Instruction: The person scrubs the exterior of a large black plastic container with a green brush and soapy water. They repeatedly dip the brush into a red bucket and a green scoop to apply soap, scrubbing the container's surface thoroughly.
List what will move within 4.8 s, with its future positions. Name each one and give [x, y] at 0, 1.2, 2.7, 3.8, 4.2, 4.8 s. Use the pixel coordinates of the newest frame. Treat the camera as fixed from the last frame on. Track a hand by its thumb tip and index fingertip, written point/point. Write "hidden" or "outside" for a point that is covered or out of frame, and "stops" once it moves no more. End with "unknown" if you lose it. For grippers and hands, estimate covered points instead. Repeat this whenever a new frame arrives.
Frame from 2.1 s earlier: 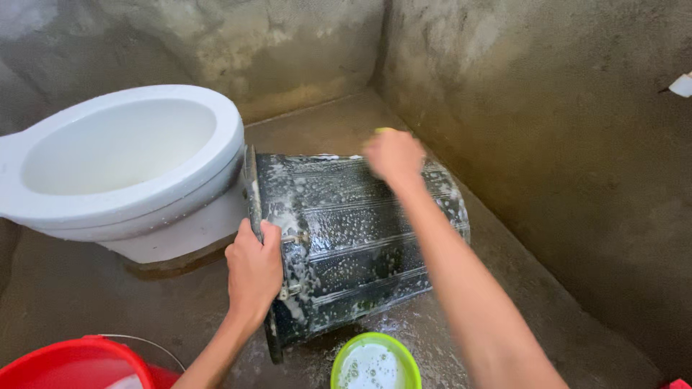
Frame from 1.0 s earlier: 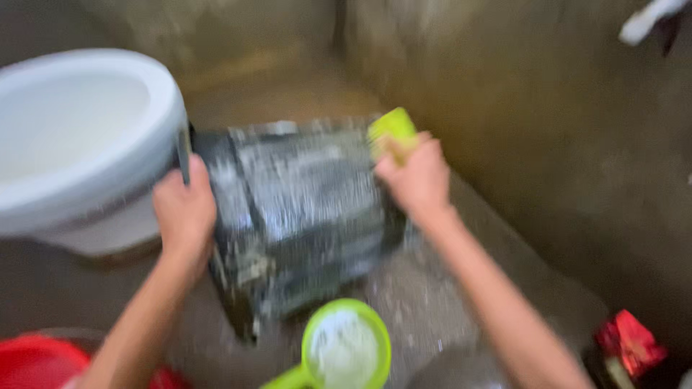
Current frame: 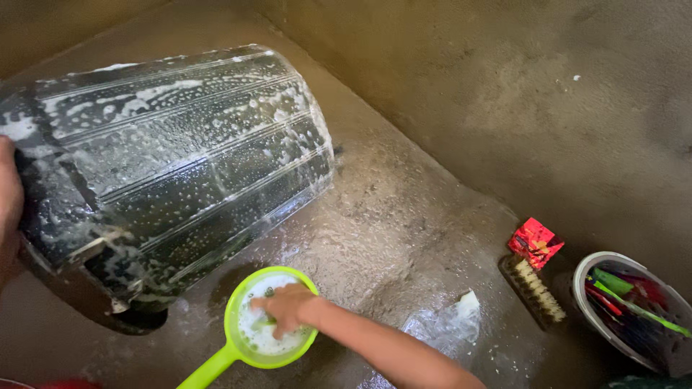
large black plastic container: [168, 178] [171, 165] [172, 160] [178, 162] stops
lime green scrub brush: [266, 313] [356, 254] stops
clear plastic bag of soap powder: [454, 317] [459, 308] [253, 258] [245, 279] [255, 271] [259, 279]
left hand: [18, 149]/[8, 159] [9, 136]/[26, 151] outside [4, 133]/outside outside [0, 120]/outside
right hand: [278, 343]/[251, 312] [462, 301]/[450, 289] [273, 287]/[264, 271] [271, 291]/[264, 281] [271, 291]/[268, 281] [268, 281]/[270, 281]

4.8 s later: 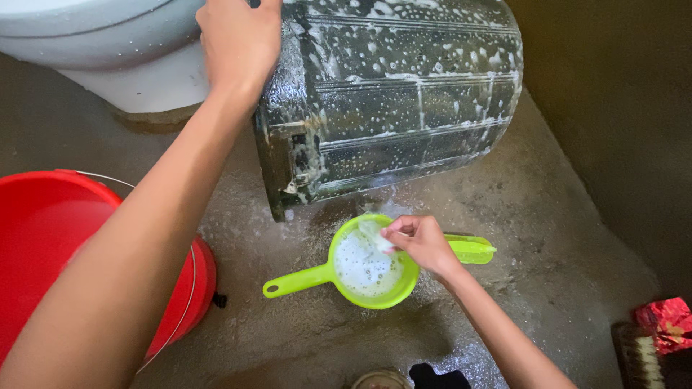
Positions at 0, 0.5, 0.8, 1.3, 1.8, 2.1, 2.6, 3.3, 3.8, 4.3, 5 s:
large black plastic container: [387, 89] [389, 89] [385, 88] [364, 91] [342, 90] [340, 97] [357, 96] [383, 64] [381, 70] stops
clear plastic bag of soap powder: [381, 231] [387, 233] [404, 228] [541, 283] [533, 287] [549, 298] stops
teal scouring cloth: hidden hidden hidden hidden hidden hidden hidden hidden hidden [177, 258] [138, 173]
left hand: outside/[251, 4] outside/[249, 4] outside outside [259, 1]/[262, 22] [264, 13]/[244, 9] [260, 5]/outside outside [125, 214]/[114, 214] [189, 240]/[185, 232] [146, 201]/[133, 149]
right hand: [383, 236]/[382, 237] [381, 254]/[387, 246] [425, 243]/[428, 234] [570, 305]/[575, 300] [560, 315]/[570, 314] [538, 280]/[548, 272] [355, 262]/[353, 258] [240, 226]/[259, 220] [98, 258]/[95, 244] [122, 250]/[139, 238] [105, 175]/[98, 136]

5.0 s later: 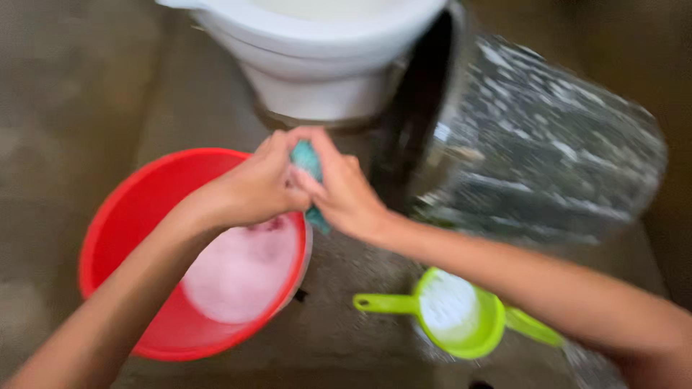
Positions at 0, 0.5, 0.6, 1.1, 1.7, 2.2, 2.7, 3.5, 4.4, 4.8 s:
large black plastic container: [519, 140] [519, 140] [519, 140] [519, 140] [495, 158] [494, 157] [494, 161] [493, 159] [488, 167] [484, 167]
teal scouring cloth: [308, 178] [421, 306] [422, 304] [428, 296] [419, 302] [421, 296] [414, 304] [431, 309] [651, 157] [557, 152]
left hand: [302, 201]/[298, 159] [353, 219]/[334, 213] [350, 210]/[331, 206] [328, 165]/[324, 160] [432, 42]/[400, 55] [437, 71]/[413, 54] [439, 73]/[419, 65] [432, 73]/[413, 72] [440, 96]/[426, 98] [438, 99]/[421, 104]
right hand: [299, 175]/[303, 147] [419, 327]/[415, 293] [414, 329]/[410, 308] [420, 329]/[416, 292] [422, 322]/[426, 290] [418, 309]/[434, 309] [419, 315]/[422, 307] [432, 308]/[432, 300] [638, 150]/[657, 125] [557, 175]/[575, 137]

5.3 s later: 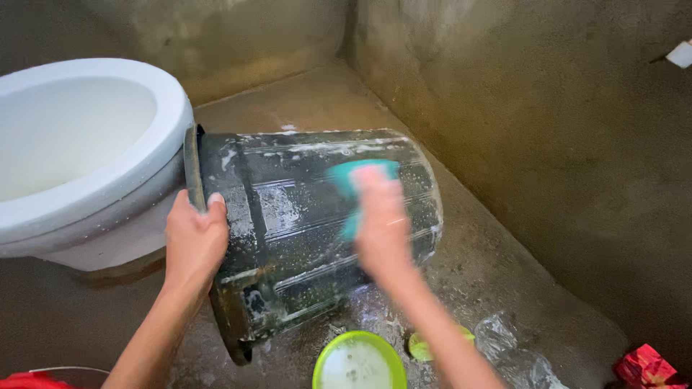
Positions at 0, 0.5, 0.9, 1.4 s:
large black plastic container: [314, 227] [318, 224] [315, 213] [324, 211]
teal scouring cloth: [360, 189] [326, 244] [275, 240] [296, 229]
left hand: [216, 196]/[211, 200] [218, 183]/[206, 193] [213, 175]/[201, 189] [215, 165]/[199, 174]
right hand: [373, 205]/[365, 174] [344, 268]/[321, 236] [292, 282]/[272, 236] [304, 270]/[284, 226]

